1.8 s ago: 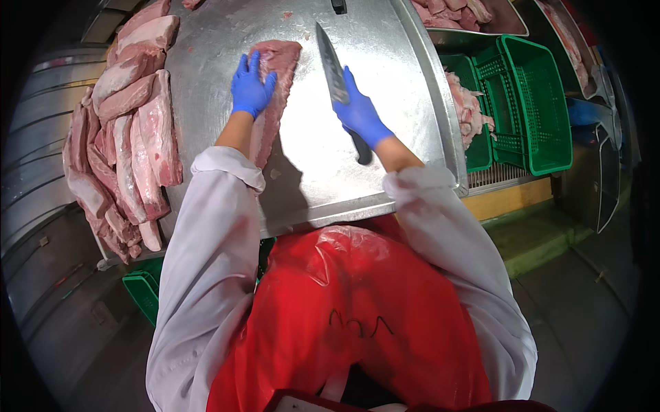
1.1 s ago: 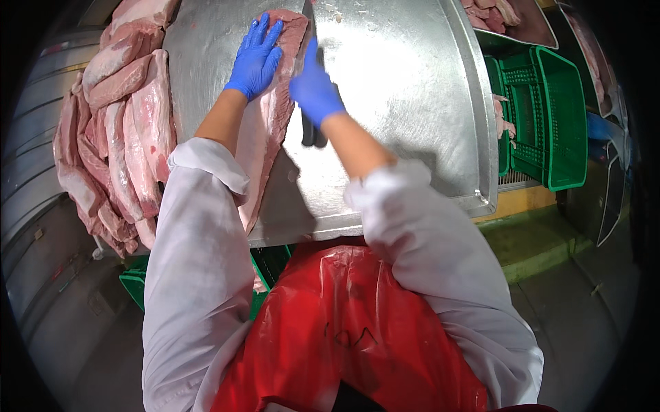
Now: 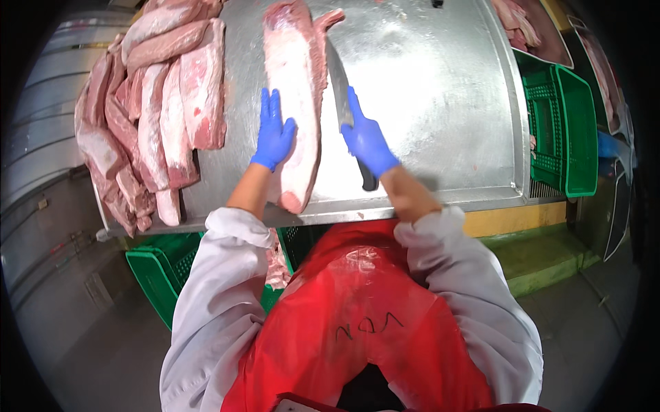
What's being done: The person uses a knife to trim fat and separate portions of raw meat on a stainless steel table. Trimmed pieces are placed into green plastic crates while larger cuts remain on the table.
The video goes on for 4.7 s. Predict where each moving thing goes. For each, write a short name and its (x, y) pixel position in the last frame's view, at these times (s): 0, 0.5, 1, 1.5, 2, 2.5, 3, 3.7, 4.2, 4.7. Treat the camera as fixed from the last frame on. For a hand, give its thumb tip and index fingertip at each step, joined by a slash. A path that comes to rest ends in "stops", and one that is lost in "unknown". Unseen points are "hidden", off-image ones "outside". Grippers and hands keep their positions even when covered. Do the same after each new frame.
large black-handled knife: (343, 109) (342, 103) (344, 123) (359, 228) (476, 207) (521, 176) (506, 152) (366, 46) (432, 67) (328, 112)
long pork loin: (295, 107) (309, 107) (307, 97) (306, 104) (282, 88) (339, 110) (334, 112) stops
long strip of pink meat: hidden hidden hidden hidden (307, 74) hidden hidden (321, 72) (230, 117) (271, 145)
left hand: (291, 121)/(275, 92) (306, 107)/(296, 73) (321, 133)/(319, 99) (313, 126)/(314, 95) (295, 89)/(275, 76) (297, 107)/(280, 94) (291, 52)/(282, 49) (291, 17)/(288, 19) (162, 111)/(151, 111) (297, 137)/(291, 123)
right hand: (344, 122)/(350, 86) (339, 110)/(341, 77) (343, 134)/(342, 98) (362, 234)/(361, 194) (470, 234)/(486, 189) (513, 197)/(531, 162) (501, 173)/(512, 132) (372, 59)/(361, 28) (449, 82)/(412, 50) (337, 121)/(311, 94)

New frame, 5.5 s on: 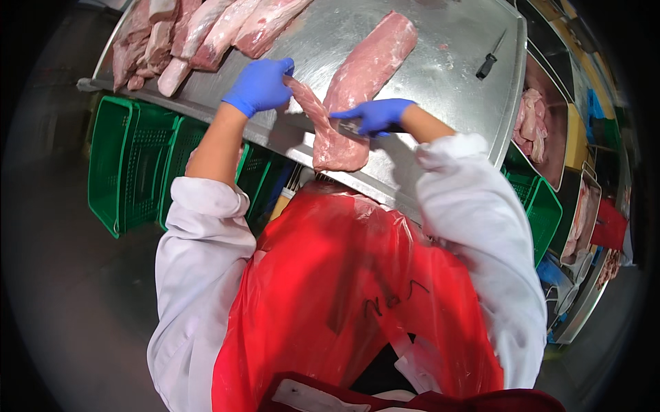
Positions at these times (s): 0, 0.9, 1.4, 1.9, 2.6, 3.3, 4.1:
large black-handled knife: (354, 128) (367, 161) (378, 150) (452, 155) (426, 118) (393, 108) (354, 126)
long pork loin: (357, 91) (357, 91) (357, 91) (350, 88) (400, 115) (378, 99) (378, 99)
long strip of pink meat: (302, 95) (228, 131) (120, 169) hidden hidden hidden hidden
left hand: (284, 89)/(285, 75) (169, 134)/(173, 108) (80, 205)/(77, 192) (330, 124)/(321, 121) (349, 95)/(348, 90) (373, 106)/(369, 107) (364, 87)/(360, 89)
right hand: (368, 134)/(336, 118) (375, 170)/(335, 147) (389, 164)/(368, 133) (447, 174)/(459, 143) (421, 125)/(443, 106) (392, 114)/(410, 95) (348, 137)/(374, 117)

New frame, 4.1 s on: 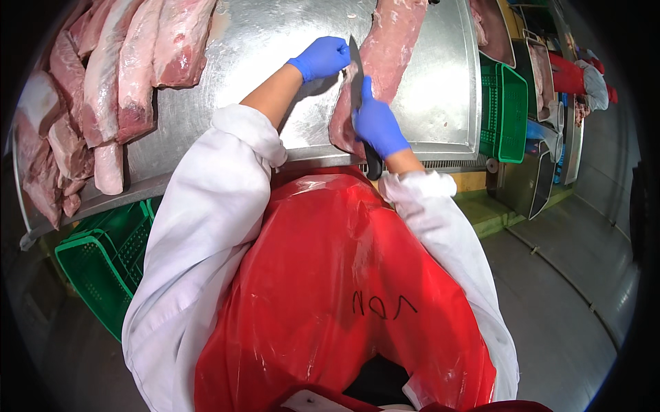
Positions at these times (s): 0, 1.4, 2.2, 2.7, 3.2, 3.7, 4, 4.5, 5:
large black-handled knife: (358, 101) (390, 79) (476, 96) (486, 106) (482, 113) (471, 97) (469, 100) (445, 68) (431, 55)
long pork loin: (379, 67) (379, 67) (362, 50) (386, 81) (383, 74) (354, 60) (359, 63) (338, 62) (331, 67)
small pale fat trimming: (349, 70) (216, 148) hidden hidden hidden hidden hidden hidden hidden
left hand: (343, 55)/(337, 59) (227, 149)/(215, 154) (364, 16)/(352, 17) (382, 111)/(377, 90) (432, 76)/(429, 64) (426, 61)/(424, 53) (423, 52)/(416, 44) (409, 47)/(403, 42) (417, 45)/(410, 41)
right hand: (360, 116)/(371, 84) (392, 89)/(395, 57) (472, 101)/(485, 84) (483, 110)/(494, 95) (478, 118)/(489, 104) (466, 102)/(476, 87) (464, 105)/(475, 90) (441, 77)/(454, 52) (430, 69)/(434, 40)

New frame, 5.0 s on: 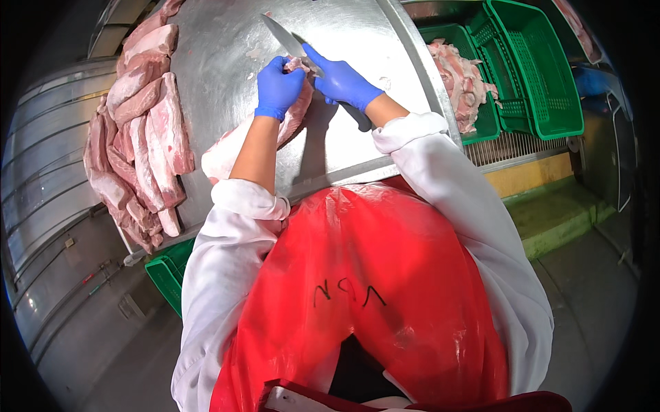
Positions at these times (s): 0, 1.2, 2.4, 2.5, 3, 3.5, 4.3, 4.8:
large black-handled knife: (315, 70) (317, 120) (256, 130) (269, 166) (237, 153) (242, 205) (215, 183) (262, 221)
long pork loin: (264, 126) (263, 119) (257, 114) stops
long strip of pale fat: hidden (279, 73) (236, 113) (228, 121) (199, 177) (186, 214) (143, 246) (73, 233)
left hand: (296, 70)/(292, 70) (304, 40)/(297, 43) (252, 59)/(245, 67) (237, 67)/(229, 77) (176, 188)/(167, 194) (156, 282)/(151, 278) (101, 352)/(95, 339) (24, 215)/(18, 197)
right hand: (321, 85)/(309, 51) (312, 123)/(313, 112) (267, 152)/(262, 117) (267, 170)/(261, 137) (238, 168)/(238, 138) (237, 206)/(233, 178) (217, 204)/(208, 182) (248, 220)/(225, 204)

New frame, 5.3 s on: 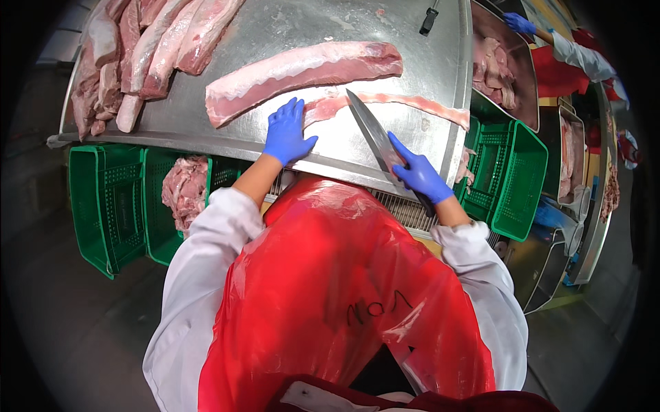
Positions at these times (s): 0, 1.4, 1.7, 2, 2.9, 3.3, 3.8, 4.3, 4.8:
large black-handled knife: (390, 159) (440, 155) (429, 150) (425, 120) (453, 169) (472, 191) (280, 93) (244, 73) (252, 87)
long strip of pale fat: (384, 99) (389, 117) (387, 132) (375, 133) (509, 122) hidden hidden hidden hidden
small flat meat scrap: hidden hidden hidden hidden (420, 125) (303, 132) (188, 157) hidden hidden
left hand: (311, 134)/(300, 105) (403, 129)/(409, 114) (406, 148)/(408, 137) (402, 141)/(402, 138) (489, 66)/(488, 63) (342, 146)/(351, 142) (191, 148)/(184, 148) (227, 104)/(226, 113) (231, 104)/(229, 109)
right hand: (396, 169)/(392, 136) (435, 163)/(453, 144) (425, 162)/(443, 140) (424, 131)/(437, 107) (443, 179)/(468, 164) (465, 197)/(488, 183) (285, 102)/(275, 71) (249, 82)/(236, 57) (260, 89)/(241, 82)

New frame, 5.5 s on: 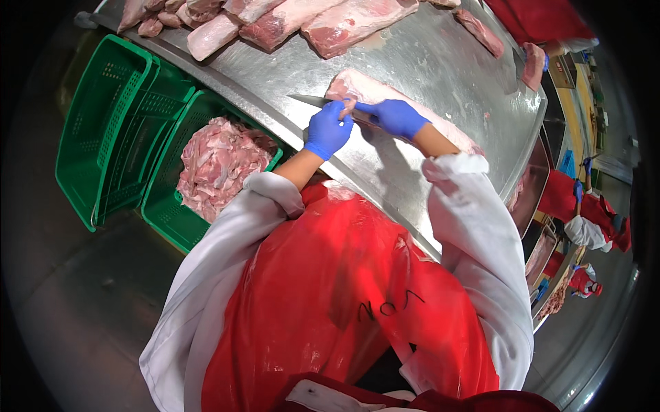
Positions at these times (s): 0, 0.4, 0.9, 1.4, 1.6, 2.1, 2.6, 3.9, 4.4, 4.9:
large black-handled knife: (356, 111) (435, 146) (459, 152) (439, 143) (399, 113) (434, 121) (480, 194) (470, 163) (455, 167) (436, 162)
small pink meat trimming: (348, 107) (301, 99) hidden hidden hidden hidden hidden hidden hidden hidden
left hand: (350, 112)/(344, 108) (299, 104)/(291, 101) (345, 144)/(332, 128) (369, 114)/(364, 116) (371, 113)/(365, 117) (316, 108)/(309, 105) (395, 103)/(396, 88) (468, 150)/(464, 140) (475, 142)/(468, 130) (482, 139)/(478, 131)
right hand: (368, 119)/(353, 107) (447, 153)/(432, 138) (456, 164)/(465, 142) (438, 154)/(445, 130) (410, 125)/(397, 103) (440, 133)/(434, 108) (472, 196)/(491, 192) (464, 169)/(477, 158) (453, 168)/(472, 160) (436, 161)/(457, 152)

